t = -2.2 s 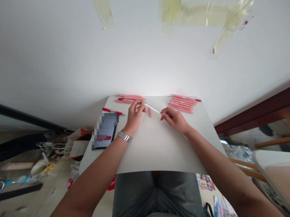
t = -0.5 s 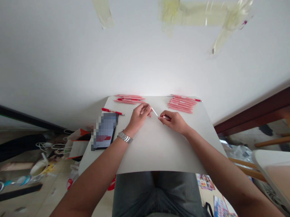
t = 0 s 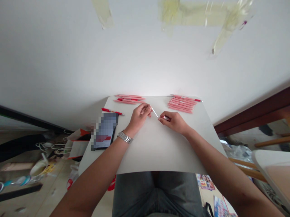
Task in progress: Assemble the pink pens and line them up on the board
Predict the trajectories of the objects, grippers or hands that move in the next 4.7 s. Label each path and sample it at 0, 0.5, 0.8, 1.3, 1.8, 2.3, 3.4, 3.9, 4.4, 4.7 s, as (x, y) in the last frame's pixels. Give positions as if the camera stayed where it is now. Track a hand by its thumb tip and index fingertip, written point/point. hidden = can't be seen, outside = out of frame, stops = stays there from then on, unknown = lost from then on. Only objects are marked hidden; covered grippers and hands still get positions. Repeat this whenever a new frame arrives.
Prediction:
white pen refill: (155, 113) (156, 113) (156, 112) (154, 111) (153, 114) (152, 119) (153, 122) stops
left hand: (153, 107)/(151, 109) (156, 110)/(154, 111) (157, 112)/(155, 113) (155, 110)/(152, 112) (153, 112)/(152, 111) (155, 116)/(152, 113) (154, 117)/(154, 113) (153, 114)/(153, 111) (157, 114)/(157, 113) (160, 118)/(160, 115)
right hand: (159, 120)/(161, 121) (160, 118)/(161, 120) (160, 119)/(161, 120) (161, 117)/(162, 118) (161, 117)/(162, 118) (161, 117)/(162, 118) (161, 117)/(162, 118) (162, 116)/(162, 117) (161, 118)/(162, 113) (162, 120)/(165, 116)

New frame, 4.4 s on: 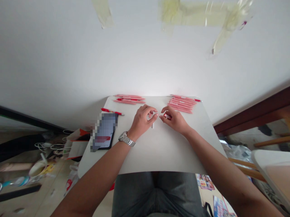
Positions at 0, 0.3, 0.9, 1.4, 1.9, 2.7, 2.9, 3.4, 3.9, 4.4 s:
pink pen barrel: (166, 116) (166, 117) (165, 119) (163, 114) (161, 111) (162, 109) stops
left hand: (156, 114)/(157, 113) (160, 118)/(160, 115) (162, 119)/(163, 117) (157, 114)/(157, 113) (154, 111)/(154, 109) (155, 111)/(155, 110) (155, 111)/(155, 110) (155, 111)/(154, 110) (156, 112)/(155, 111) (158, 114)/(156, 113)
right hand: (161, 118)/(162, 114) (162, 120)/(165, 116) (162, 122)/(164, 117) (161, 118)/(162, 112) (164, 114)/(162, 112) (165, 109)/(167, 107) (168, 106)/(169, 107) (169, 104)/(169, 107) (168, 106)/(170, 108) (168, 106)/(172, 107)

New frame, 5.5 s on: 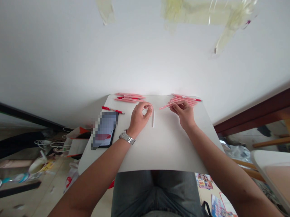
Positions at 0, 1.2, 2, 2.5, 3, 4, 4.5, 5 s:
right hand: (173, 103)/(176, 105) (172, 104)/(175, 105) (170, 105)/(173, 104) (169, 110)/(169, 109) (171, 113)/(170, 113) (168, 111)/(170, 113) (163, 116)/(157, 112) (162, 116)/(159, 115)

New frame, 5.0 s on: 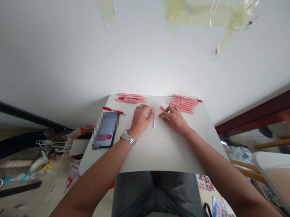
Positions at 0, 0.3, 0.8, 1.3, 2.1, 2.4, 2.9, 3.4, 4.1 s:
left hand: (152, 111)/(153, 112) (153, 111)/(154, 112) (155, 113)/(157, 113) (159, 116)/(159, 115) (156, 115)/(156, 115) (156, 115)/(156, 115) (156, 116)/(156, 115) (156, 115)/(156, 113) (155, 112)/(157, 109)
right hand: (163, 117)/(160, 116) (163, 117)/(162, 116) (163, 116)/(162, 115) (162, 116)/(161, 115) (164, 114)/(163, 115) (163, 116)/(162, 116) (162, 118)/(161, 119) (163, 118)/(161, 118) (165, 111)/(165, 111)

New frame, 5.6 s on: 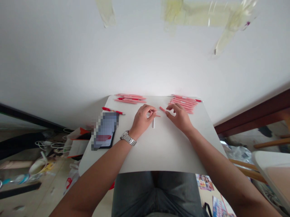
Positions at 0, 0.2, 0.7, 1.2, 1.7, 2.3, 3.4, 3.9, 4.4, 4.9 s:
pink pen barrel: (164, 111) (165, 111) (164, 111) (164, 109) (162, 110) (161, 111) (167, 104) stops
left hand: (155, 112)/(156, 112) (154, 111)/(155, 111) (153, 111)/(155, 110) (151, 108)/(152, 109) (151, 108)/(152, 108) (154, 108)/(155, 108) (155, 112)/(156, 110) (155, 114)/(157, 112) (156, 115)/(157, 114) (158, 117)/(156, 116)

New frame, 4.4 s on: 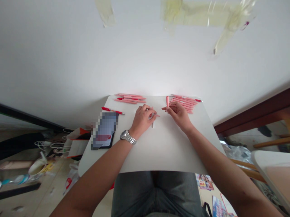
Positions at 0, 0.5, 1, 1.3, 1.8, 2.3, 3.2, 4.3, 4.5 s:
pink pen barrel: (168, 103) (167, 104) (166, 104) (164, 107) (162, 109) (161, 111) (161, 109) (168, 107) (169, 105)
small pink pen plunger: (158, 116) (158, 117) (153, 110) (150, 105) (152, 106) stops
left hand: (156, 115)/(157, 114) (158, 117)/(156, 116) (154, 111)/(154, 111) (150, 107)/(149, 106) (152, 107)/(152, 107) (154, 109)/(153, 109) (154, 109)/(155, 107) (153, 109)/(155, 110) (152, 109)/(154, 110)
right hand: (166, 108)/(169, 108) (166, 108)/(168, 108) (166, 109)/(168, 108) (164, 111)/(166, 110) (164, 113)/(164, 112) (163, 113)/(163, 112) (162, 114)/(163, 112) (166, 110)/(168, 110) (167, 107)/(170, 108)

